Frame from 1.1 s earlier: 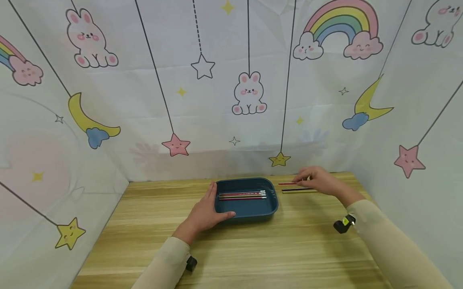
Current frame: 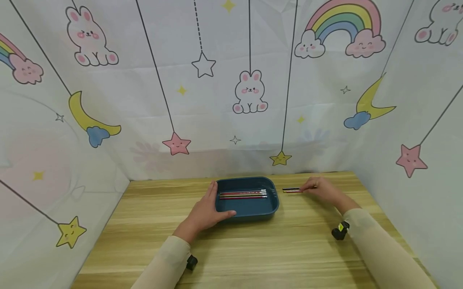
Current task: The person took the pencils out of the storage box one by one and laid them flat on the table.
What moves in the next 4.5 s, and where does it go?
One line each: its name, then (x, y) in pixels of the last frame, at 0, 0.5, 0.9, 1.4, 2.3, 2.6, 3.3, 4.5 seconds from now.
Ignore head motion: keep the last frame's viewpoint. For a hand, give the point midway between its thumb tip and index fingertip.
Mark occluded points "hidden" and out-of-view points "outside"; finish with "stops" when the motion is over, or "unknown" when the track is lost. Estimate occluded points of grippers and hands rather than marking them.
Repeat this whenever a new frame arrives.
right hand: (296, 190) (294, 193) (294, 193) (293, 193) (292, 191) (286, 186) (266, 183) (238, 194)

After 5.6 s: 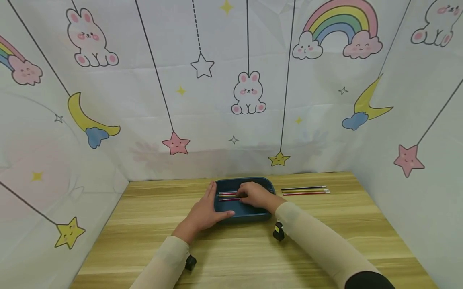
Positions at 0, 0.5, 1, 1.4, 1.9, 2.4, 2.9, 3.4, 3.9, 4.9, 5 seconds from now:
red pencil: (241, 197) (241, 197) (242, 200) (242, 199) (242, 197) (242, 194) (251, 188) (269, 186) (282, 185) (305, 188) (306, 188)
right hand: (234, 199) (233, 200) (234, 199) (233, 198) (233, 196) (233, 192) (244, 188) (262, 186) (275, 185) (298, 186) (299, 187)

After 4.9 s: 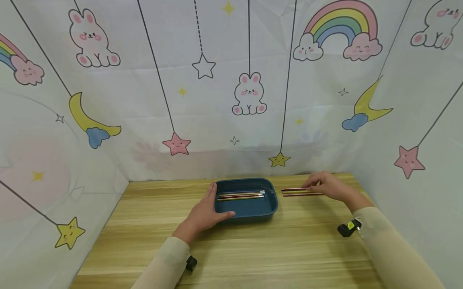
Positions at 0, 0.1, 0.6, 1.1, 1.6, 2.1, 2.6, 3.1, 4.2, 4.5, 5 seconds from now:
red pencil: (305, 189) (306, 189) (310, 194) (309, 197) stops
right hand: (298, 187) (300, 188) (302, 192) (299, 195) (299, 197) (296, 196) (297, 196) (290, 189) (243, 189) (239, 191) (234, 196)

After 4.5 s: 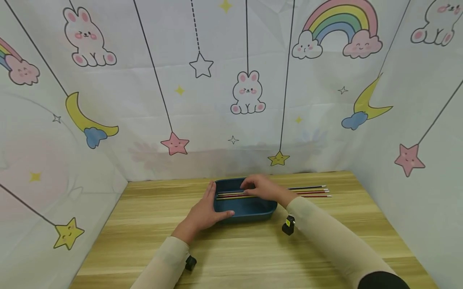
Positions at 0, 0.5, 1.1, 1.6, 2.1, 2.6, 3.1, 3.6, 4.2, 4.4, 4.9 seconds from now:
yellow pencil: (240, 197) (240, 197) (240, 198) (240, 200) (240, 200) (240, 200) (241, 197) (242, 194) (260, 191) (266, 191) (282, 190)
right hand: (238, 190) (233, 195) (233, 198) (232, 199) (232, 200) (232, 199) (233, 198) (237, 193) (255, 190) (261, 189) (278, 188)

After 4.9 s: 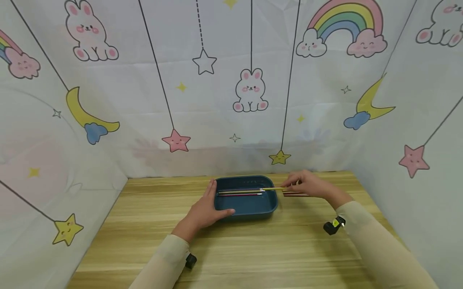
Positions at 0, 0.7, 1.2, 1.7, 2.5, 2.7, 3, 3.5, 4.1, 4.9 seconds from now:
yellow pencil: (283, 189) (305, 192) (307, 197) stops
right hand: (279, 187) (295, 191) (299, 195) (299, 195) (298, 196) (298, 196) (298, 195) (283, 186) (256, 184) (234, 189)

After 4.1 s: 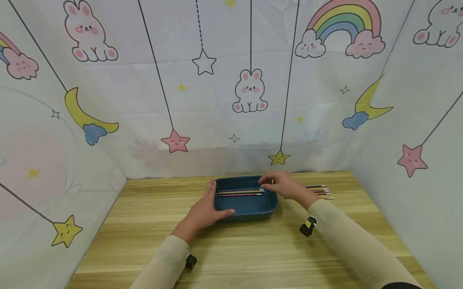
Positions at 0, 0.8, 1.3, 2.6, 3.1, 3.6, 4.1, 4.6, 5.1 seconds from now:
red pencil: (239, 195) (239, 195) (239, 195) (240, 198) (241, 197) (241, 193) (250, 188) (265, 185) (279, 184)
right hand: (256, 184) (234, 189) (231, 192) (230, 197) (231, 197) (232, 193) (241, 189) (256, 185) (271, 183)

